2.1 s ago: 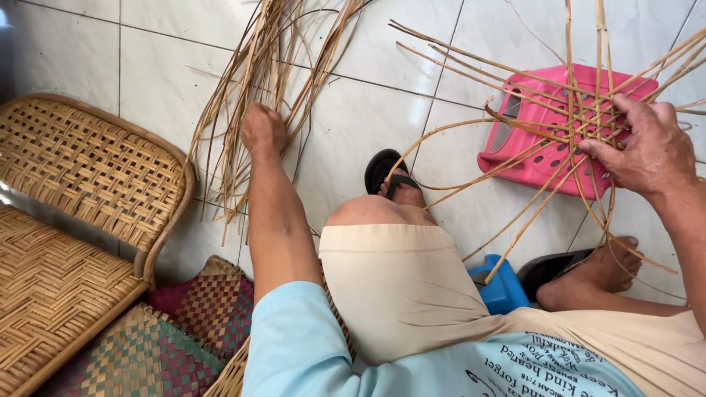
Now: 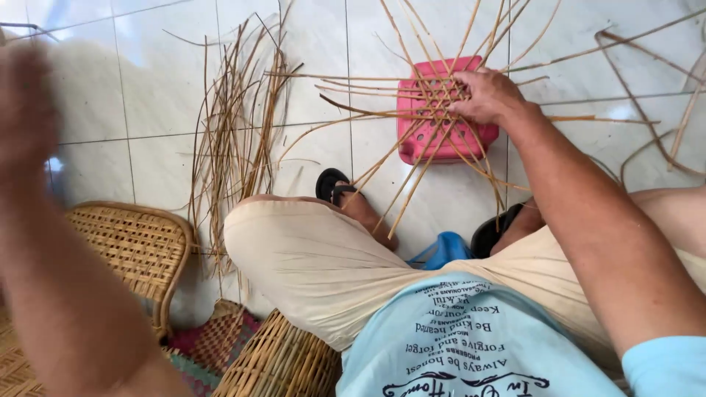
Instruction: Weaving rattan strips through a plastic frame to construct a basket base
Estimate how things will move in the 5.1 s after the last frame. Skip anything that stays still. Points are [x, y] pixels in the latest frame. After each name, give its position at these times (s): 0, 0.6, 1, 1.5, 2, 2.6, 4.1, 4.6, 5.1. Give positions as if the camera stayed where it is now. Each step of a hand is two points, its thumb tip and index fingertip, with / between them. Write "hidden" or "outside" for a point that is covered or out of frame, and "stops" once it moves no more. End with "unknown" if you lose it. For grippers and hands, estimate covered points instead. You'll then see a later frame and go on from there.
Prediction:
star-shaped woven rattan base: [438, 99] [442, 102] [442, 102] [442, 102] [442, 102] [442, 102] [442, 102] [435, 82] [448, 48]
single long rattan strip: hidden [436, 99] [409, 65] [402, 51] [413, 55] [404, 42] hidden hidden [233, 44]
left hand: [57, 96]/[70, 70] [386, 87]/[374, 101] [320, 51]/[311, 60] [307, 56]/[293, 70] [350, 62]/[345, 74] [292, 71]/[294, 44] unknown
right hand: [448, 109]/[453, 74] [455, 59]/[437, 64] [473, 79]/[448, 72] [520, 54]/[499, 46] [478, 51]/[486, 63] [521, 28]/[524, 42] unknown

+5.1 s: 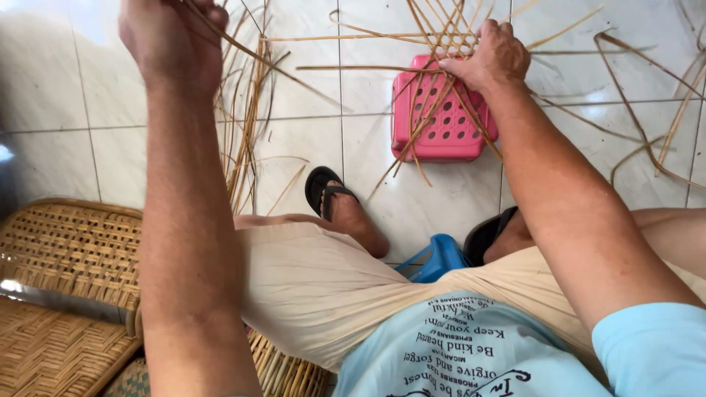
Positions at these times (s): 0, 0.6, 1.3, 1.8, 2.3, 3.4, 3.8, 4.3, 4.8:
star-shaped woven rattan base: [455, 46] [439, 100] [434, 102] [434, 105] [434, 106] [436, 111] [435, 110] [442, 111] [436, 110]
single long rattan strip: [226, 36] [405, 91] [436, 88] [437, 88] [432, 88] [442, 91] [439, 90] hidden hidden
left hand: outside [366, 55]/[374, 57] [380, 98]/[385, 98] [372, 97]/[383, 92] [389, 87]/[388, 78] [418, 89]/[415, 92] [425, 84]/[419, 88] [440, 86]/[434, 89] [428, 73]/[423, 81]
right hand: [436, 65]/[480, 36] [432, 119]/[455, 87] [434, 140]/[438, 101] [432, 144]/[443, 91] [434, 143]/[445, 87] [434, 144]/[442, 102] [432, 147]/[448, 91] [435, 144]/[447, 100] [444, 128]/[450, 109]

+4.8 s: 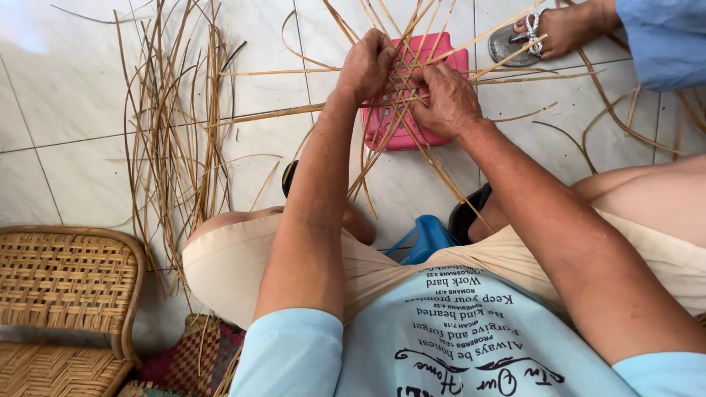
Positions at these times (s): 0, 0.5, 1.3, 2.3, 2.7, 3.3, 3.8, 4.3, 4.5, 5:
left hand: [390, 46]/[386, 55] [388, 49]/[385, 55] [378, 45]/[374, 48] [381, 55]/[381, 60] [374, 54]/[375, 56] [394, 51]/[397, 52] [396, 55]/[394, 58] [390, 58]/[398, 56] [394, 60]/[395, 57] [396, 54]/[397, 59]
right hand: [413, 103]/[416, 83] [403, 71]/[404, 42] [385, 45]/[396, 39] [389, 70]/[408, 54] [405, 43]/[417, 57] [405, 71]/[405, 54] [412, 88]/[417, 68] [414, 79]/[418, 46] [415, 41]/[414, 38] [419, 56]/[424, 56]

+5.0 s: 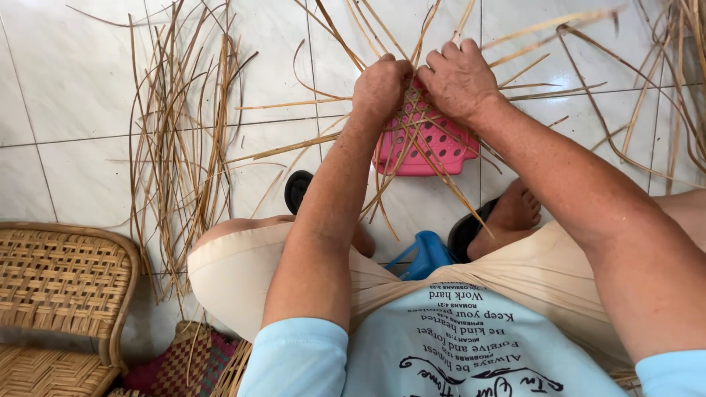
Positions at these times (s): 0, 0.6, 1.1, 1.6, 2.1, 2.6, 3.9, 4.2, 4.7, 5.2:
left hand: [406, 73]/[407, 78] [410, 96]/[412, 77] [411, 95]/[411, 83] [412, 80]/[410, 84] [417, 85]/[415, 85] [408, 89]/[405, 68] [400, 82]/[383, 81] [394, 81]/[378, 86] [407, 89]/[400, 56] [418, 64]/[428, 56]
right hand: [429, 76]/[433, 77] [428, 91]/[428, 75] [432, 90]/[430, 80] [430, 89]/[436, 87] [441, 86]/[435, 88] [436, 99]/[413, 76] [428, 108]/[417, 78] [431, 106]/[418, 77] [431, 106]/[417, 80] [431, 106]/[423, 86]

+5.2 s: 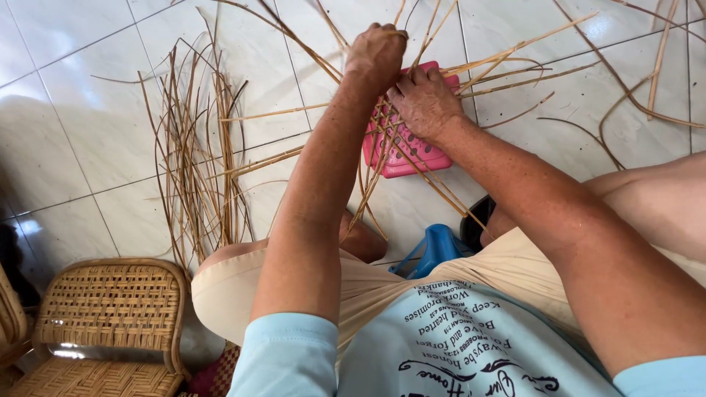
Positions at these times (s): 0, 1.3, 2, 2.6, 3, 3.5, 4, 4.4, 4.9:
left hand: [386, 63]/[395, 53] [366, 76]/[361, 86] [360, 89]/[372, 104] [376, 87]/[365, 83] [379, 88]/[366, 105] [371, 80]/[362, 82] [378, 88]/[375, 80] [376, 78]/[370, 72] [391, 67]/[385, 52]
right hand: [407, 103]/[395, 84] [407, 108]/[392, 83] [402, 103]/[388, 80] [390, 101]/[378, 76] [398, 106]/[385, 80] [410, 115]/[382, 77] [409, 108]/[386, 76] [406, 114]/[387, 80] [407, 113]/[389, 84]

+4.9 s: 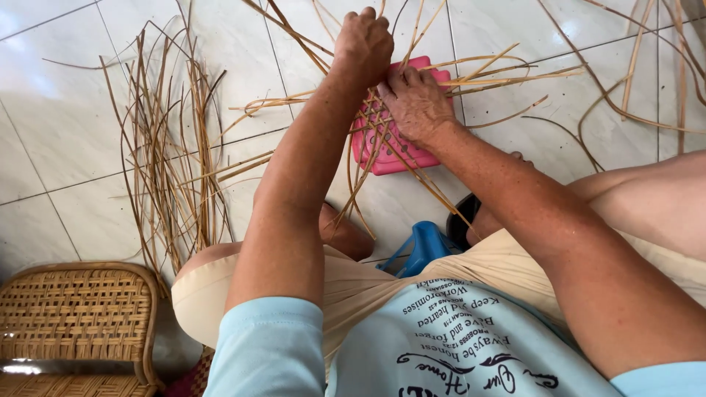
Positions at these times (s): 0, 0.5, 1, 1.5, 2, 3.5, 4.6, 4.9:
left hand: [383, 62]/[377, 47] [374, 61]/[362, 64] [381, 46]/[372, 51] [394, 53]/outside [393, 43]/[379, 32] [372, 92]/[355, 84] [366, 91]/[364, 89] [368, 91]/[365, 86]
right hand: [399, 110]/[381, 80] [395, 108]/[381, 80] [391, 108]/[380, 75] [399, 105]/[385, 86] [397, 108]/[380, 78] [394, 98]/[380, 82] [385, 103]/[377, 83] [396, 99]/[377, 83]

